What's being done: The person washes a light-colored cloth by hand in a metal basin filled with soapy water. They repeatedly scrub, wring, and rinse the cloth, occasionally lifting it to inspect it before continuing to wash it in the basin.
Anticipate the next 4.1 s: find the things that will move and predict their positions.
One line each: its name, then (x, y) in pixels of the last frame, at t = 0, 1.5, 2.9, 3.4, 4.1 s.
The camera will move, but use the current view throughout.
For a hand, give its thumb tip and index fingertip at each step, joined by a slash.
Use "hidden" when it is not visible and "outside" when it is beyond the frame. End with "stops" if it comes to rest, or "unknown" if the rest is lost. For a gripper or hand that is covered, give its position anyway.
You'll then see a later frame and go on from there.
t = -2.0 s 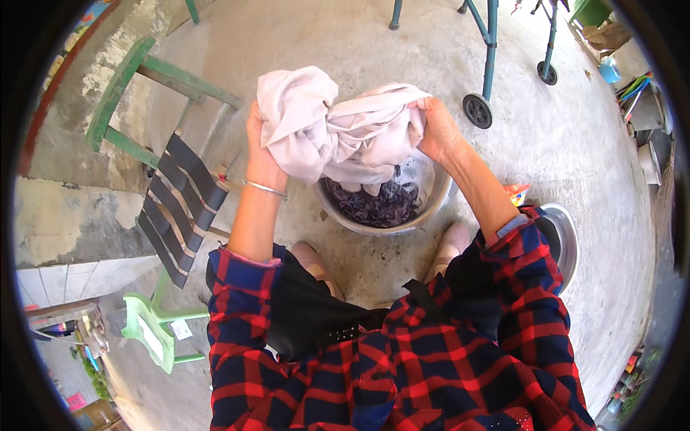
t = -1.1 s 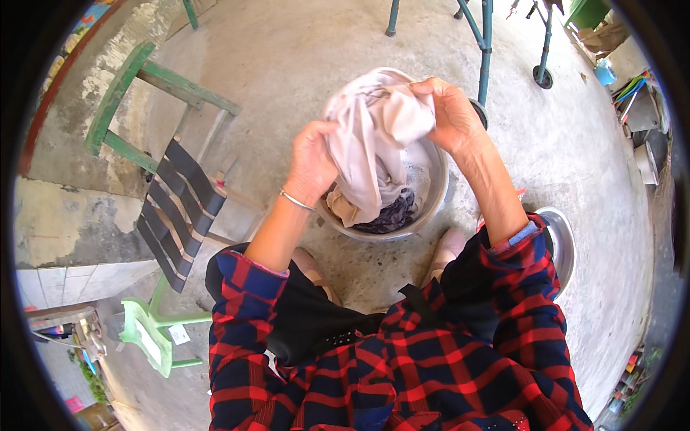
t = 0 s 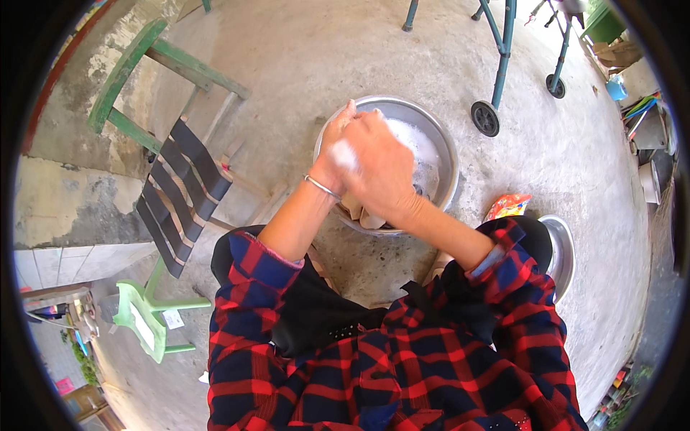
pale pink cloth: (361, 205) (402, 132) (397, 133) (425, 129) (417, 122)
left hand: (358, 111)/(372, 120) (352, 96)/(366, 102) (348, 88)/(358, 97) (353, 152)/(356, 149) (340, 111)/(365, 84)
right hand: (347, 141)/(360, 127) (456, 46)/(429, 62) (462, 48)/(448, 60) (517, 59)/(503, 36) (525, 54)/(509, 40)

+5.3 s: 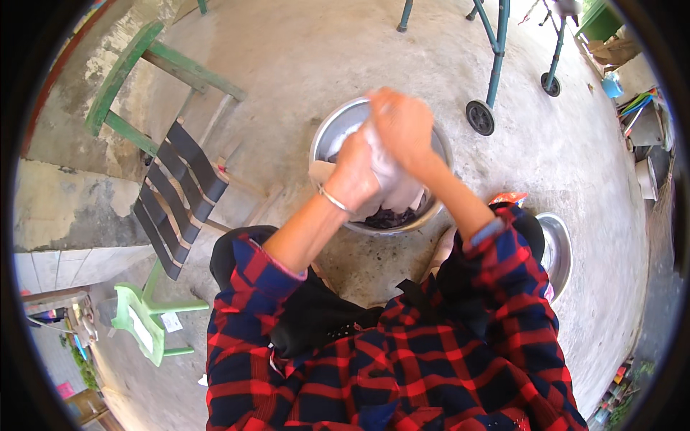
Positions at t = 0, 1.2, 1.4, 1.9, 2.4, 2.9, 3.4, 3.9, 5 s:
pale pink cloth: (385, 172) (379, 169) (396, 167) (362, 138) (377, 150) (355, 132) (325, 158) (373, 182) (382, 146)
left hand: (374, 112)/(390, 116) (381, 113)/(385, 116) (417, 148)/(408, 122) (321, 85)/(345, 75) (324, 125)/(345, 117) (345, 96)/(370, 101) (351, 119)/(367, 130) (352, 113)/(367, 124) (350, 93)/(387, 101)
right hand: (357, 115)/(373, 122) (376, 85)/(389, 91) (398, 61)/(381, 79) (405, 172)/(399, 162) (430, 85)/(425, 87) (351, 174)/(350, 145) (324, 173)/(331, 143) (358, 125)/(378, 124) (409, 90)/(396, 81)

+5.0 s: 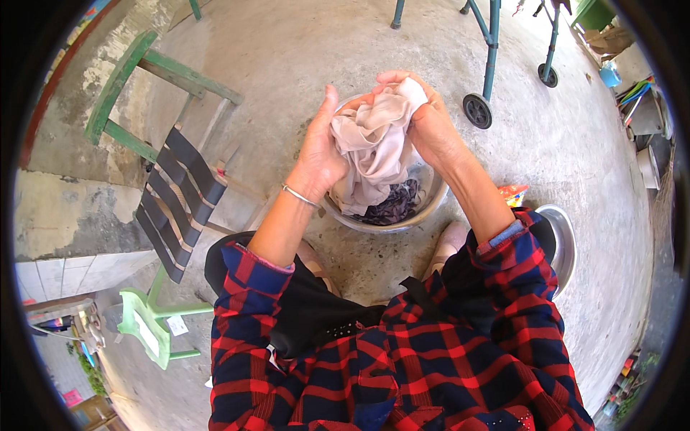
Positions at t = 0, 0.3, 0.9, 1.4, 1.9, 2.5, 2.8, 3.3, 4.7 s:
pale pink cloth: (374, 142) (375, 139) (375, 144) (394, 138) (389, 136) (365, 143) (350, 198) (369, 177) (357, 179)
left hand: (339, 90)/(378, 97) (357, 124)/(367, 103) (335, 93)/(355, 93) (378, 129)/(378, 104) (336, 105)/(350, 83) (311, 89)/(330, 90) (337, 97)/(349, 113) (345, 104)/(360, 113) (335, 73)/(341, 95)
right hand: (398, 84)/(384, 76) (398, 111)/(379, 86) (389, 97)/(382, 97) (422, 64)/(414, 72) (415, 65)/(404, 66) (378, 91)/(383, 91) (335, 144)/(345, 139) (351, 104)/(365, 106) (343, 102)/(347, 95)

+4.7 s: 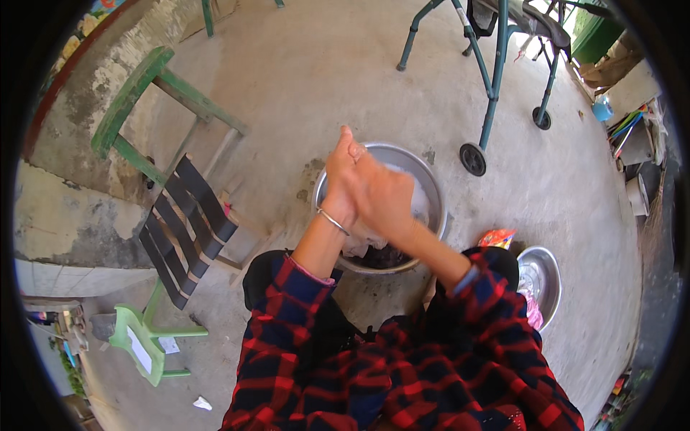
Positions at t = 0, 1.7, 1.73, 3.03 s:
pale pink cloth: (364, 235) (368, 231) (368, 231) (364, 187)
left hand: (349, 133)/(354, 156) (356, 135)/(366, 152) (359, 136)/(369, 154) (299, 122)/(331, 125)
right hand: (357, 165)/(359, 157) (362, 159)/(378, 172) (364, 155)/(378, 169) (380, 161)/(374, 143)

